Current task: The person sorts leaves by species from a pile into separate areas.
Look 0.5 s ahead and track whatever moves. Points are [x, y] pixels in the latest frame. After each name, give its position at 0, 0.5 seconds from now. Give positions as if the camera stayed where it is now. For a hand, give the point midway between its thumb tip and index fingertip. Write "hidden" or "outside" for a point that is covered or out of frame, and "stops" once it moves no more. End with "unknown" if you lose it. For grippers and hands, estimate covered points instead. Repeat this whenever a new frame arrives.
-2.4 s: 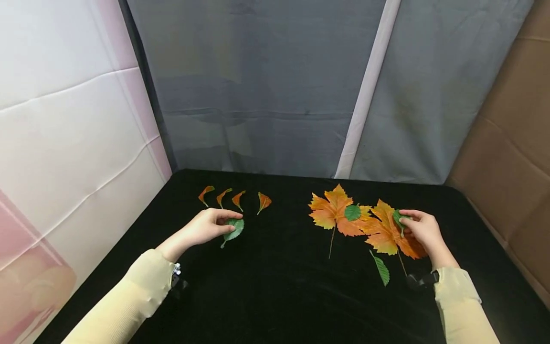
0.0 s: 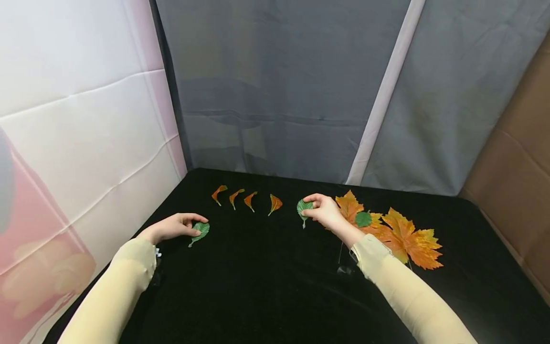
green oval leaf: [304, 209] [283, 208]
right hand: [291, 207] [270, 206]

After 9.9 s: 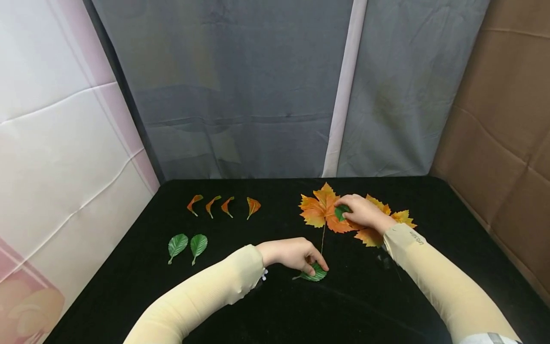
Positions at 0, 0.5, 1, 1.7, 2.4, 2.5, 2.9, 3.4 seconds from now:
green oval leaf: [314, 273] [314, 274] [308, 273] [292, 262] [239, 230] [228, 229] [219, 242] [221, 248]
green oval leaf: [341, 212] [342, 212] [341, 207] [340, 242] stops
left hand: [308, 272] [308, 272] [302, 270] [287, 259] [232, 225] [221, 224] [211, 237] [213, 244]
right hand: [326, 209] [328, 211] [325, 204] [326, 240] stops

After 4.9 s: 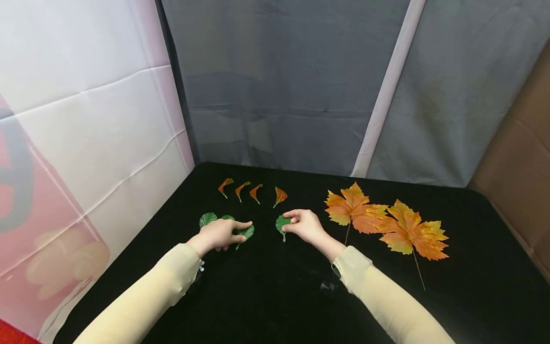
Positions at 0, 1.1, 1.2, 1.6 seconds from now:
green oval leaf: [283, 224] [263, 231] stops
right hand: [271, 222] [248, 232] [249, 232] [272, 223]

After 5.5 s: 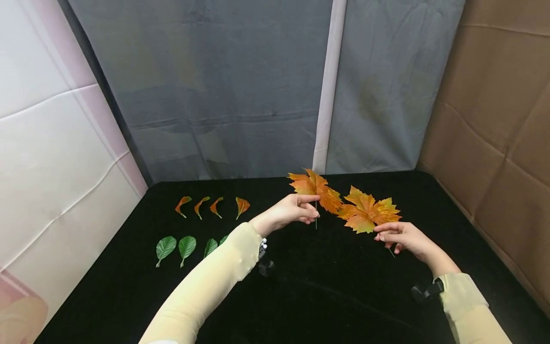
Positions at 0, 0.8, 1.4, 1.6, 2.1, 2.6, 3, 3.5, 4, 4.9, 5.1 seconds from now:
orange maple leaf: [316, 191] [283, 210] [278, 224] stops
left hand: [306, 205] [272, 228] [266, 244] [266, 247] [267, 248] [266, 253] [266, 254] [269, 249] stops

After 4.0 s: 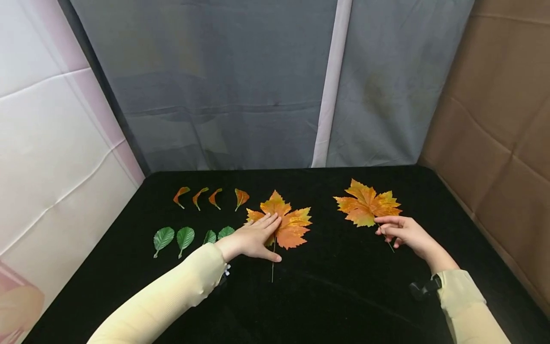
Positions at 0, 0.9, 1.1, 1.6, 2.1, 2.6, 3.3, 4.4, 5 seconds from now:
yellow-orange maple leaf: [368, 205] [370, 205] [371, 203] [356, 194] [340, 207] [344, 216] [348, 219] stops
right hand: [365, 223] [363, 223] [361, 220] [345, 216] [331, 229] [336, 238] [341, 242] [344, 234] [346, 235]

